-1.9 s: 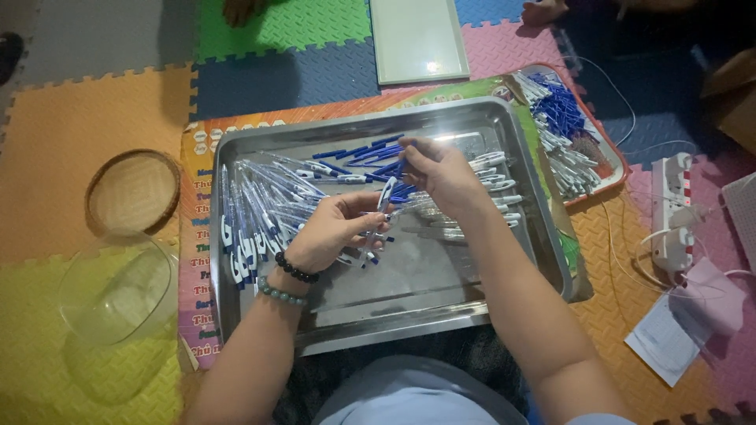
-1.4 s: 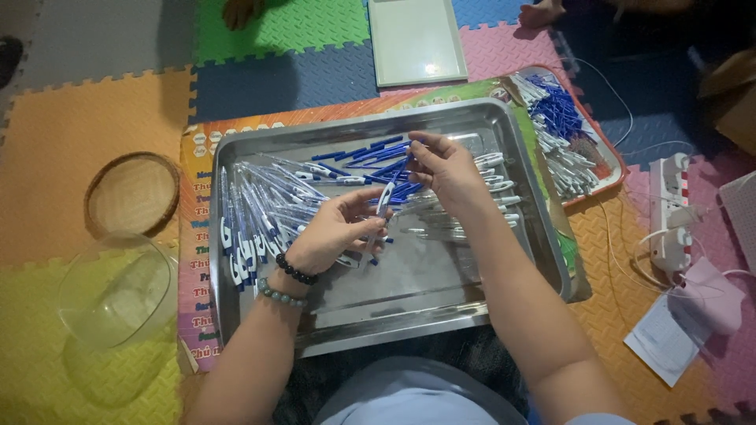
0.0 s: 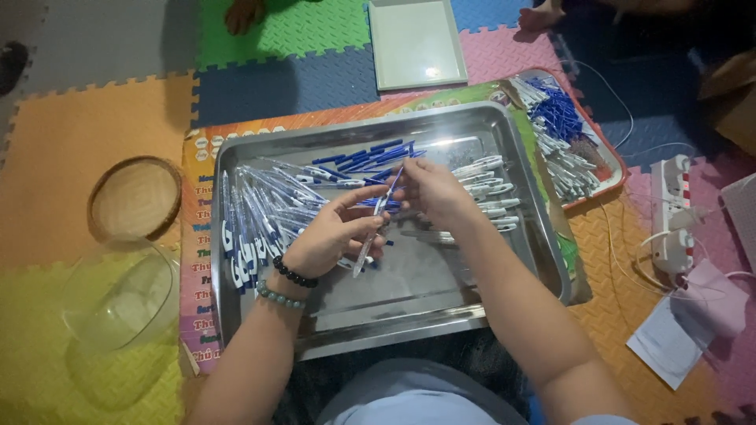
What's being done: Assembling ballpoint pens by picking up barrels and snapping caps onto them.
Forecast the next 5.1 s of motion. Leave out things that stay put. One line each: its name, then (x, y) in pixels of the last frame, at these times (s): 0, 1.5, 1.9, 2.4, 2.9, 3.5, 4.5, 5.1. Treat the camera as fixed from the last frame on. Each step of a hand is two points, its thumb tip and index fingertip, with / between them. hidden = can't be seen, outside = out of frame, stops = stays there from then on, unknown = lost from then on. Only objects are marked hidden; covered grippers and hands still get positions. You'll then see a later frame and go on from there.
clear pen barrel with white clip: (370, 238) (335, 217) (340, 220) (437, 206) hidden hidden hidden hidden
thin blue pen refill: (396, 179) (395, 177) (413, 164) (475, 128) (501, 116) (497, 115) (408, 160) (409, 168)
left hand: (383, 222)/(384, 186) (357, 193)/(365, 192) (364, 195)/(369, 192) (427, 227)/(458, 209) (347, 194)/(362, 182) (348, 177)/(351, 171) (379, 200)/(382, 176) (374, 201)/(378, 178)
right hand: (407, 155)/(398, 168) (393, 171)/(395, 176) (408, 163)/(413, 157) (468, 124)/(473, 125) (482, 122)/(489, 119) (486, 116)/(484, 118) (382, 180)/(389, 173) (377, 186)/(387, 179)

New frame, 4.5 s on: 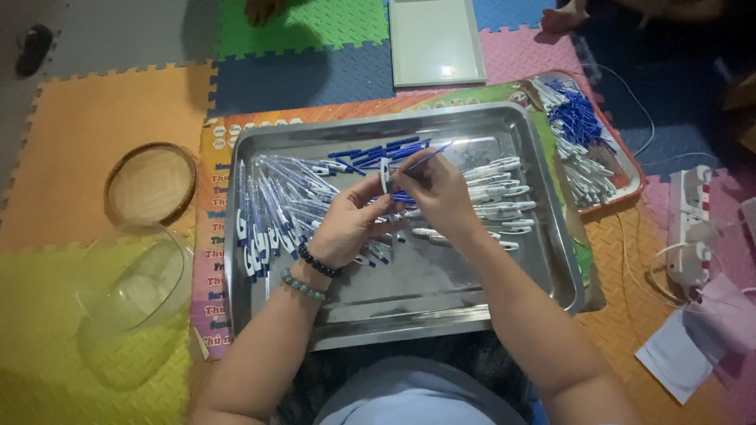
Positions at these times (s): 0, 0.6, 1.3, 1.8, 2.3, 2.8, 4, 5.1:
thin blue pen refill: (423, 159) (424, 167) (414, 191) (433, 160) (445, 162) (446, 163) (452, 165) (453, 167)
clear pen barrel with white clip: (387, 198) (385, 199) (383, 200) (390, 203) (397, 219) (396, 222) (390, 223) (392, 233)
left hand: (391, 198)/(395, 175) (387, 199)/(391, 176) (385, 199)/(386, 179) (393, 204)/(396, 182) (399, 217)/(405, 192) (397, 219)/(404, 194) (391, 218)/(401, 196) (393, 226)/(402, 184)
right hand: (396, 179)/(404, 171) (390, 184)/(401, 178) (389, 186)/(389, 184) (414, 178)/(410, 162) (405, 164)/(409, 176) (405, 167)/(409, 178) (414, 163)/(405, 166) (410, 164)/(404, 163)

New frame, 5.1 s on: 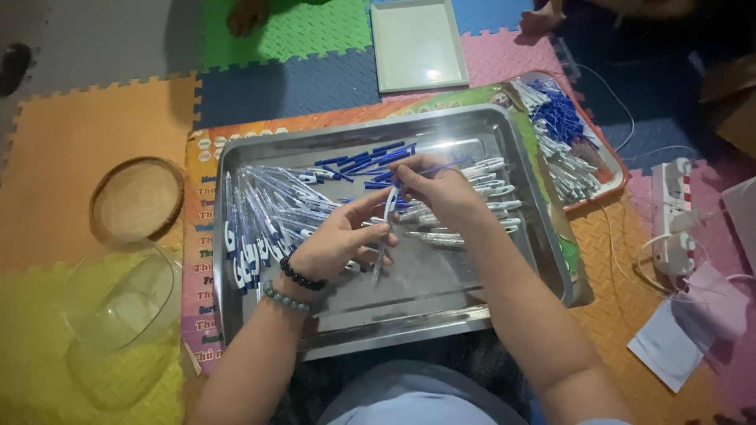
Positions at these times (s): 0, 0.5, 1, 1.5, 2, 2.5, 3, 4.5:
thin blue pen refill: (442, 166) (445, 160) (441, 169) (442, 165) (437, 159) (415, 179) (434, 169) (443, 163)
clear pen barrel with white clip: (384, 234) (383, 236) (382, 235) (380, 238) (377, 236) (354, 216) (346, 220) (367, 216)
thin blue pen refill: hidden hidden hidden hidden hidden hidden (392, 174) (407, 162)
left hand: (385, 227)/(392, 185) (383, 227)/(394, 188) (383, 230)/(391, 187) (383, 232)/(392, 190) (380, 226)/(379, 186) (362, 198)/(373, 188) (356, 196)/(370, 185) (370, 217)/(376, 197)
right hand: (399, 165)/(393, 164) (405, 160)/(394, 155) (401, 166)/(398, 172) (401, 162)/(398, 168) (401, 153)/(405, 148) (382, 183)/(377, 191) (412, 150)/(401, 167) (406, 154)/(404, 165)

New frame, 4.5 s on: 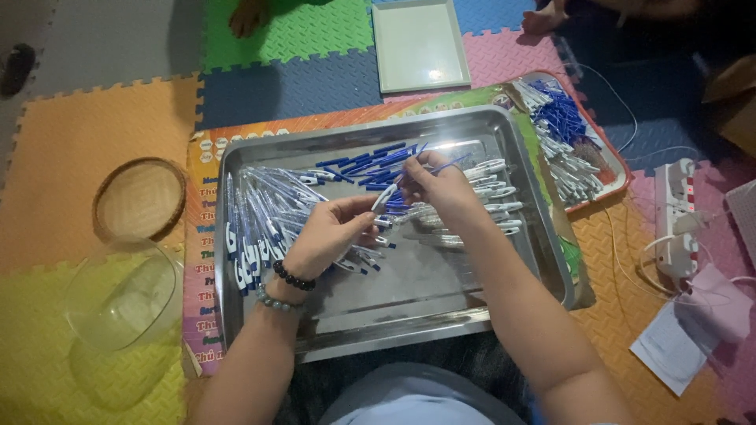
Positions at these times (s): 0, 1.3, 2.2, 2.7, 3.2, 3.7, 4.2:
thin blue pen refill: (445, 165) (507, 142) (461, 152) (458, 122) (442, 153) (410, 168) (415, 170)
clear pen barrel with white clip: hidden hidden hidden hidden (343, 159) (377, 198) (378, 208)
thin blue pen refill: (410, 164) (491, 128) hidden hidden hidden hidden hidden
blue pen plunger cap: hidden hidden hidden hidden (344, 125) (370, 155) hidden
left hand: (373, 218)/(379, 199) (377, 231)/(381, 206) (425, 223)/(430, 222) (333, 164)/(338, 160) (342, 164)/(347, 146) (382, 206)/(377, 174) (383, 209)/(379, 178)
right hand: (409, 156)/(407, 167) (483, 130)/(485, 133) (431, 161)/(447, 133) (431, 151)/(433, 149) (430, 146)/(417, 163) (383, 186)/(388, 178) (382, 188)/(389, 181)

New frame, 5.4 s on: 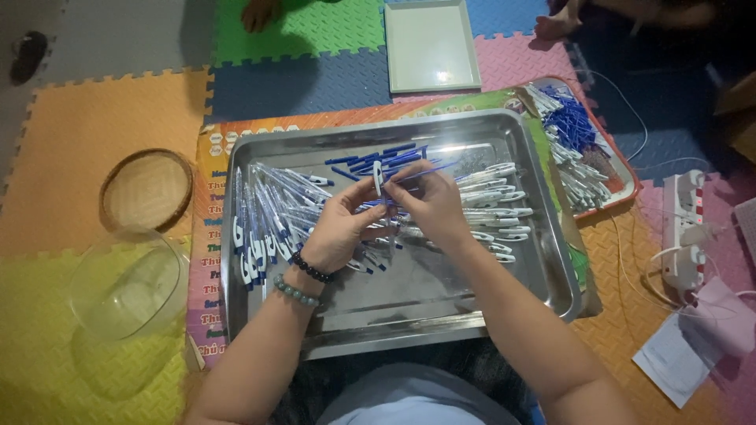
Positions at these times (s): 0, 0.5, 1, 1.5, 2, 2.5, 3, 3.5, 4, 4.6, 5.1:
clear pen barrel with white clip: (384, 204) (384, 205) (383, 205) (362, 194) (391, 222) (394, 236) (392, 239) (380, 227) (365, 218) (368, 229) (424, 230)
thin blue pen refill: hidden hidden hidden hidden hidden hidden hidden hidden hidden (416, 171) (452, 147)
blue pen plunger cap: hidden hidden hidden (356, 151) (399, 179) (412, 175) (415, 165) hidden hidden hidden hidden
left hand: (388, 208)/(386, 177) (384, 208)/(380, 177) (390, 209)/(382, 179) (367, 194)/(365, 174) (396, 224)/(398, 200) (398, 232)/(405, 211) (399, 235)/(405, 210) (385, 211)/(389, 190) (373, 197)/(381, 191) (374, 206)/(382, 197) (422, 247)/(431, 236)
right hand: (388, 189)/(395, 183) (385, 190)/(395, 183) (385, 190)/(392, 186) (395, 184)/(424, 152) (398, 175)/(401, 186) (421, 156)/(406, 160) (419, 156)/(416, 151) (409, 163)/(400, 157) (398, 180)/(393, 167) (418, 160)/(418, 154) (444, 146)/(452, 143)

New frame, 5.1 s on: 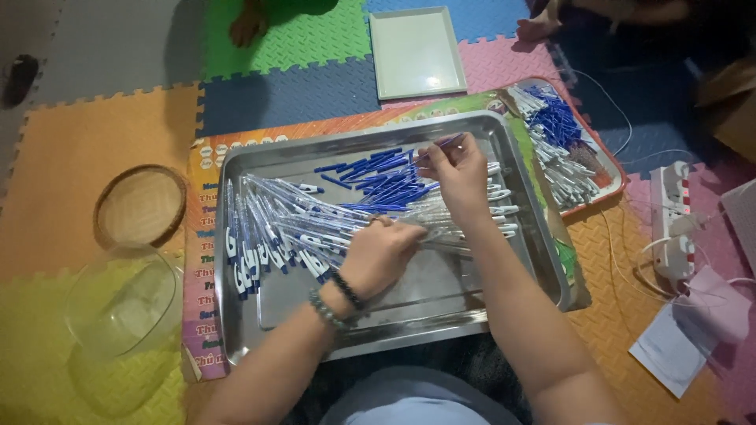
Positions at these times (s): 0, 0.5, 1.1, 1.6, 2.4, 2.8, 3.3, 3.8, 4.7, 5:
clear pen barrel with white clip: hidden hidden hidden hidden hidden (357, 182) (343, 180) (337, 189) (367, 201) (369, 203)
thin blue pen refill: (439, 146) (425, 152) (436, 141) (421, 160) hidden hidden hidden hidden hidden hidden
thin blue pen refill: hidden hidden hidden hidden hidden hidden hidden hidden (414, 163) (400, 168)
left hand: (414, 245)/(423, 234) (438, 246)/(452, 241) (446, 236)/(450, 231) (340, 292)/(335, 205) (331, 222)/(326, 194) (345, 194)/(361, 177) (347, 180)/(350, 170) (336, 182)/(340, 171) (366, 200)/(369, 182) (370, 204)/(372, 183)
right hand: (432, 146)/(439, 143) (415, 154)/(424, 151) (427, 143)/(431, 144) (415, 155)/(411, 155) (387, 218)/(382, 209) (400, 167)/(399, 166) (397, 173)/(394, 168) (385, 192)/(386, 189) (397, 170)/(402, 159) (377, 186)/(382, 178)

